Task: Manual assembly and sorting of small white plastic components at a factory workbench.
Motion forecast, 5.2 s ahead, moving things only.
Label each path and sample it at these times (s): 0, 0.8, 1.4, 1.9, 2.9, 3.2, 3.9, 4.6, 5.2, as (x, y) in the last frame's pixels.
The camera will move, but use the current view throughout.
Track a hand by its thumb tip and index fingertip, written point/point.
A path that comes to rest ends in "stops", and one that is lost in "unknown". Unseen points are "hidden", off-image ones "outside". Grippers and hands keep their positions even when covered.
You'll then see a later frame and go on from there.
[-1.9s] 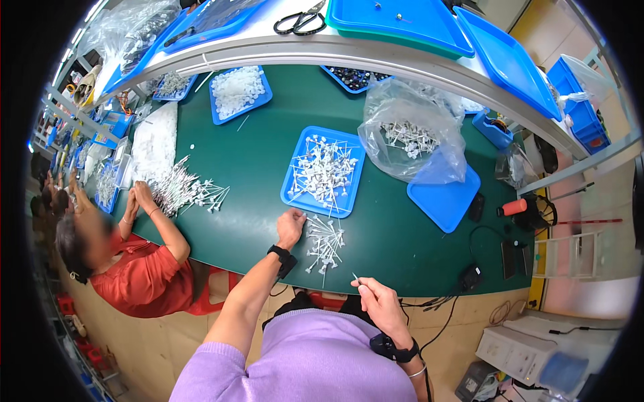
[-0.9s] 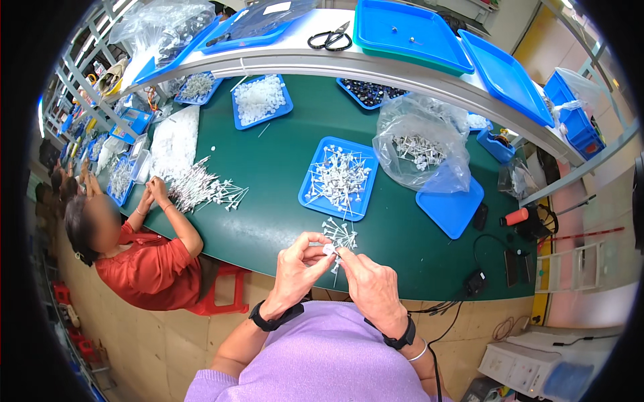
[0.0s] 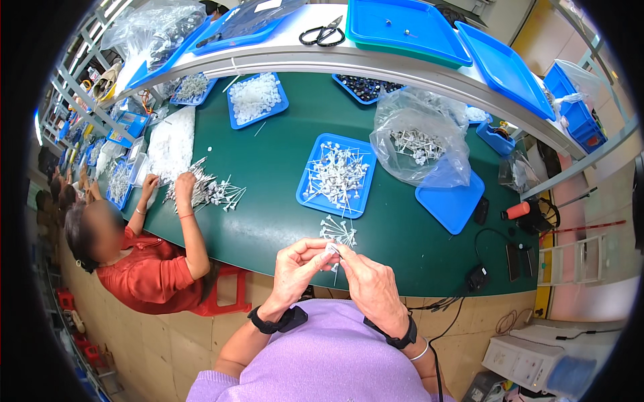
thin metal tweezers: (339, 254) (338, 255) (337, 258) (341, 256) (342, 256) (342, 255) (343, 258) (341, 260) (364, 262)
white plastic piece with stem: (331, 249) (329, 249) (329, 249) (330, 245) (332, 245) (333, 245) (332, 247) (331, 247) (323, 220)
left hand: (327, 252)/(331, 242) (326, 253)/(328, 242) (324, 254)/(327, 243) (328, 248)/(329, 238) (331, 253)/(328, 241) (331, 254)/(328, 242) (331, 253)/(332, 239) (329, 250)/(333, 241) (323, 224)/(324, 220)
right hand: (345, 265)/(340, 245) (345, 263)/(340, 248) (343, 262)/(332, 271) (346, 264)/(347, 254) (346, 264)/(347, 253) (347, 266)/(348, 253) (347, 262)/(340, 255) (347, 260)/(331, 266) (368, 269)/(357, 268)

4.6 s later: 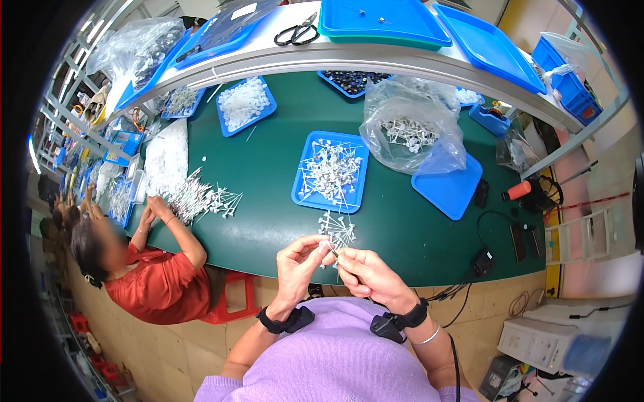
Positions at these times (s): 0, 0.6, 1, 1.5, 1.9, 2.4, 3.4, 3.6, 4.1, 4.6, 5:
thin metal tweezers: (336, 256) (361, 256) (372, 258) (368, 259) (332, 248) (328, 251) (328, 249) (329, 250) (331, 253) stops
white plastic piece with stem: (325, 244) (318, 218) hidden hidden hidden hidden hidden hidden hidden hidden hidden
white plastic piece with stem: hidden hidden hidden (322, 222) (325, 246) (320, 244) (320, 242) (321, 242) stops
left hand: (324, 247)/(327, 238) (318, 221)/(319, 218) (319, 219)/(314, 218) (319, 221)/(314, 220) (321, 251)/(320, 242) (321, 252)/(317, 235) (321, 250)/(319, 233) (321, 253)/(320, 234) (323, 254)/(322, 237) stops
right hand: (341, 256)/(327, 263) (365, 263)/(354, 263) (376, 266)/(367, 266) (373, 267)/(364, 266) (338, 255)/(336, 242) (337, 260)/(330, 242) (339, 259)/(329, 236) (339, 260)/(330, 236) (342, 262)/(332, 240) (339, 265)/(332, 241) (338, 266)/(330, 241)

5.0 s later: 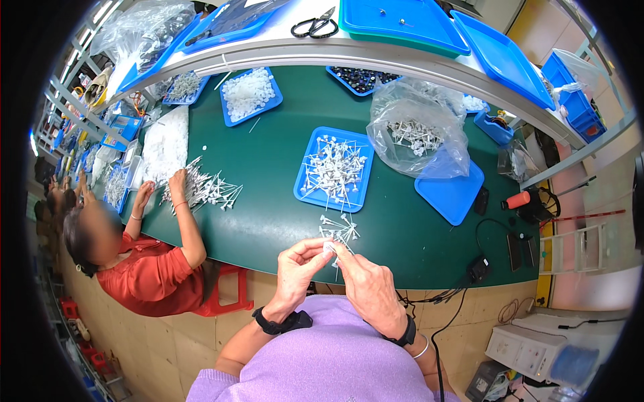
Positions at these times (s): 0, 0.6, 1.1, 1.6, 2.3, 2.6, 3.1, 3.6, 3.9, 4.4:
thin metal tweezers: (336, 256) (338, 258) (337, 259) (341, 253) (339, 253) (338, 254) (338, 255) (352, 257) (369, 260) (364, 263)
left hand: (328, 254)/(329, 239) (328, 258)/(329, 241) (326, 260)/(327, 244) (328, 253)/(326, 237) (327, 253)/(325, 236) (327, 253)/(326, 238) (326, 249)/(328, 238) (322, 238)/(324, 233) (316, 189)/(314, 183) (326, 220)/(319, 221)
right hand: (343, 266)/(338, 242) (344, 264)/(342, 255) (342, 262)/(334, 271) (345, 260)/(346, 254) (343, 261)/(342, 249) (342, 259)/(332, 258) (341, 259)/(333, 260) (358, 265)/(351, 261) (374, 269)/(369, 266) (370, 270)/(365, 268)

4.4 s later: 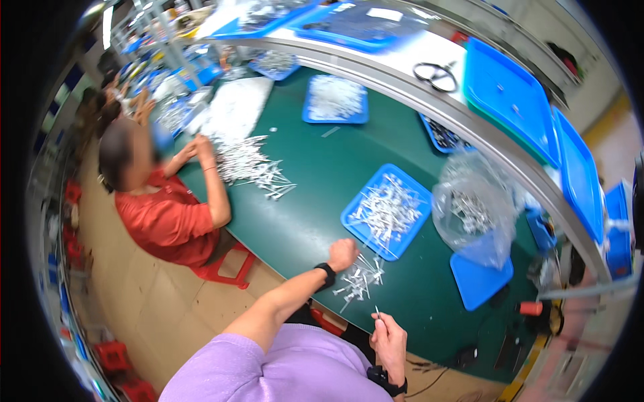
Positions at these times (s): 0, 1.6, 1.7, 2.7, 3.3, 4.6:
thin metal tweezers: (377, 313) (363, 296) (366, 297) (358, 303) stops
left hand: (358, 252)/(351, 250) (349, 287)/(360, 276) (348, 288)/(360, 278) (349, 295)/(358, 283) (350, 294)/(359, 281) (345, 296)/(356, 285)
right hand: (380, 322)/(375, 317) (365, 305)/(367, 293) (367, 307)/(370, 294) (359, 316)/(363, 293) (361, 311)/(365, 290) (362, 308)/(352, 304)

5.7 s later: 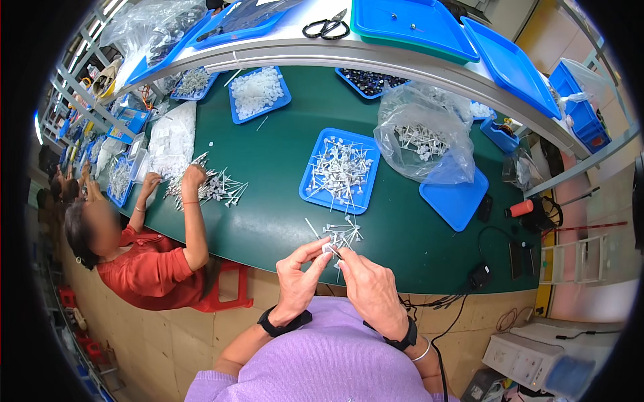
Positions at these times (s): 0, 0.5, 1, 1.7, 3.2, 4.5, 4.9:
thin metal tweezers: (338, 254) (338, 255) (337, 260) (358, 258) (349, 252) (338, 259) (340, 262)
white plastic piece with stem: hidden hidden hidden hidden (328, 231) (331, 254) (332, 255)
left hand: (328, 256)/(326, 238) (328, 256)/(327, 240) (326, 257)/(329, 245) (326, 240)/(329, 236) (327, 237)/(323, 227) (332, 261)/(330, 248) (333, 261)/(330, 248)
right hand: (343, 265)/(342, 252) (343, 264)/(341, 252) (344, 264)/(330, 270) (363, 263)/(350, 262) (353, 260)/(350, 249) (351, 272)/(342, 248) (348, 270)/(342, 248)

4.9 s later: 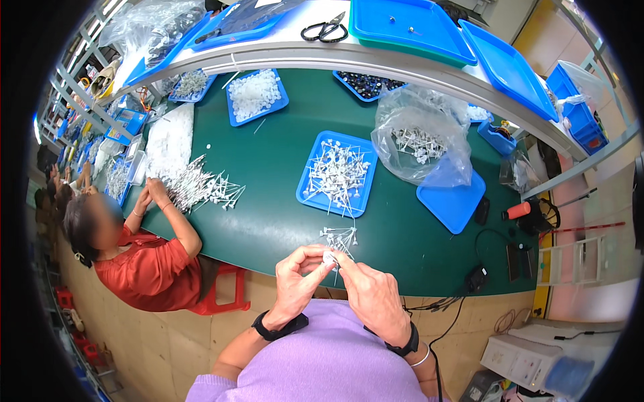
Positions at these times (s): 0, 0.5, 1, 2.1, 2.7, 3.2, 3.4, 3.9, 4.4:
right hand: (345, 273)/(340, 251) (345, 276)/(339, 253) (345, 272)/(340, 264) (347, 271)/(341, 258) (348, 275)/(342, 257) (344, 275)/(342, 258) (346, 275)/(343, 257) (346, 271)/(343, 261) (344, 265)/(339, 265)

